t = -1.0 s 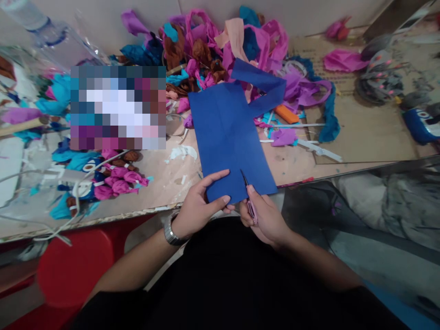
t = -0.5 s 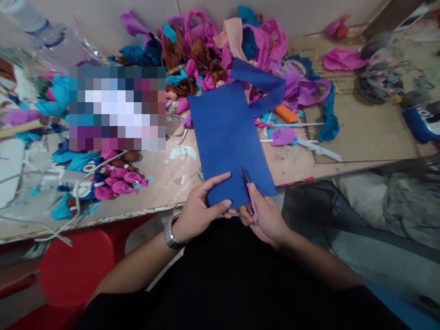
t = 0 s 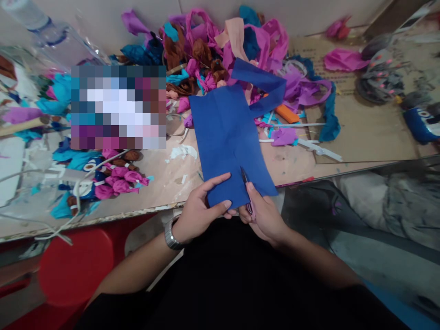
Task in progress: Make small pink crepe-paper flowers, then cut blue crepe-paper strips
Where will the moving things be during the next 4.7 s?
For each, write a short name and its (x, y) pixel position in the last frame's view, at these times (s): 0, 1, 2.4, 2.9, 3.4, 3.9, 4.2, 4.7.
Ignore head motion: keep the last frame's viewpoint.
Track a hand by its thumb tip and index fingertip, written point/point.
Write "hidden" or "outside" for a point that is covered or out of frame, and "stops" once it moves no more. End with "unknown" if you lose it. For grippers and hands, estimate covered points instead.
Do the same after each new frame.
blue crepe-paper sheet: (230, 144) (229, 148) (230, 155) (229, 155) (229, 154) (228, 152) (230, 153) (233, 156)
pink-handled thread snips: (247, 192) (248, 191) (249, 190) (249, 191) (251, 196) (258, 224) (280, 221) (256, 199)
left hand: (234, 202)/(230, 175) (234, 208)/(231, 180) (230, 196)/(227, 172) (229, 198)/(228, 173) (228, 195)/(226, 170) (225, 190)/(222, 165) (227, 193)/(224, 167) (233, 200)/(230, 173)
right hand: (248, 179)/(250, 210) (248, 178)/(247, 202) (248, 180)/(241, 183) (247, 180)/(239, 177) (251, 182)/(247, 201) (257, 211)/(249, 236) (282, 209)/(268, 237) (254, 183)/(248, 201)

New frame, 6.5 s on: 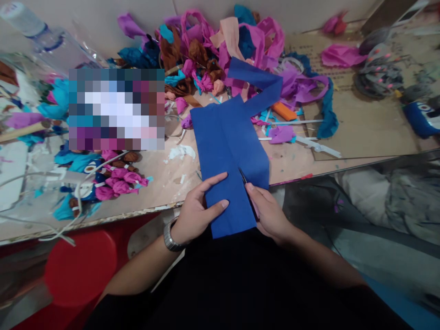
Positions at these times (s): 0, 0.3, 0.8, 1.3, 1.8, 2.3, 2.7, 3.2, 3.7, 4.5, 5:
left hand: (229, 203)/(226, 175) (230, 204)/(227, 176) (231, 201)/(227, 173) (230, 205)/(227, 176) (231, 206)/(228, 177) (226, 193)/(223, 168) (231, 198)/(227, 171) (231, 200)/(227, 172) (230, 201)/(226, 173) (230, 201)/(225, 172) (232, 206)/(228, 176)

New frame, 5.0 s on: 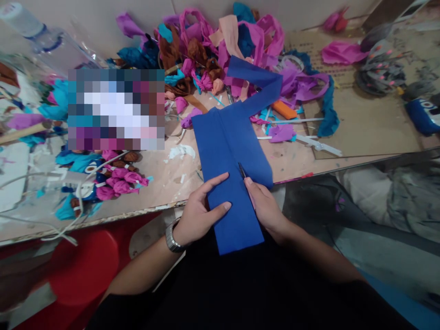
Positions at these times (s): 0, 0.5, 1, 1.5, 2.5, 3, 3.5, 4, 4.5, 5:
blue crepe-paper sheet: (232, 165) (232, 166) (233, 170) (233, 170) (233, 171) (234, 174) stops
left hand: (232, 205)/(228, 175) (228, 193)/(224, 167) (232, 196)/(227, 170) (231, 196)/(227, 169) (231, 196)/(225, 167) (232, 192)/(225, 164) stops
right hand: (245, 176)/(236, 189) (245, 177)/(235, 190) (248, 176)/(239, 190) (246, 176)/(234, 188) (246, 177)/(234, 189) (248, 176)/(238, 186) (247, 178)/(239, 188) (245, 178)/(235, 190) (247, 178)/(239, 190) (247, 179)/(241, 198)

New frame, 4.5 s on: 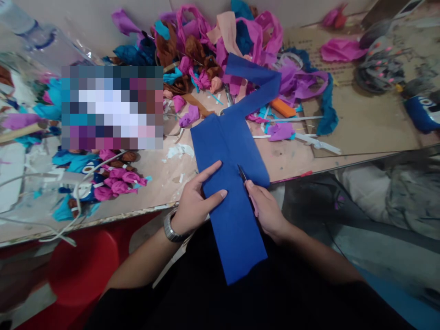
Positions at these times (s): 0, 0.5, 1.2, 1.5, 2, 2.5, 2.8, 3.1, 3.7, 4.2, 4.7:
right hand: (246, 177)/(238, 189) (246, 178)/(240, 197) (248, 179)/(241, 191) (247, 178)/(242, 195) (247, 178)/(240, 191) (249, 178)/(241, 192) (248, 179)/(245, 199) (249, 179)/(243, 197) (249, 181)/(245, 198) (249, 183)/(245, 199) (247, 180)/(242, 197)

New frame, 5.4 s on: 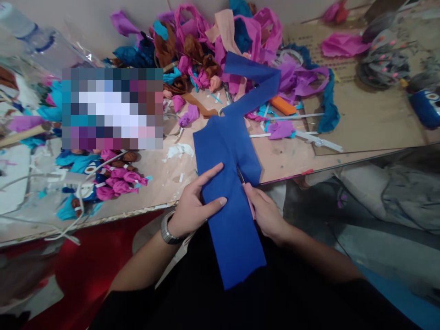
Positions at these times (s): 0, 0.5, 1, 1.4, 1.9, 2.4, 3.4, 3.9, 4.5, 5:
blue crepe-paper sheet: (229, 175) (225, 167) (220, 169) (224, 167) (227, 164) (224, 164) stops
pink-handled thread snips: (246, 191) (248, 193) (272, 189) (275, 179) (311, 154) (244, 200) (241, 191) stops
left hand: (228, 200)/(222, 165) (223, 194)/(214, 161) (216, 190)/(207, 158) (218, 193)/(209, 158) (224, 195)/(212, 158) (221, 197)/(211, 160) stops
right hand: (246, 181)/(249, 208) (250, 183)/(239, 194) (275, 181)/(261, 189) (271, 167)/(267, 181) (313, 150)/(299, 164) (242, 187)/(236, 207) (239, 181)/(237, 199) stops

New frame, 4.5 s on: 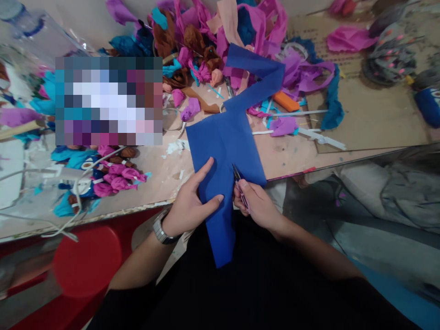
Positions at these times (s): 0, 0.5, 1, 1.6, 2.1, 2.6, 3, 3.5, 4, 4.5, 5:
left hand: (224, 197)/(214, 158) (224, 198)/(213, 158) (224, 198)/(212, 159) (223, 198)/(211, 159) (224, 202)/(211, 161) (224, 203)/(211, 162) stops

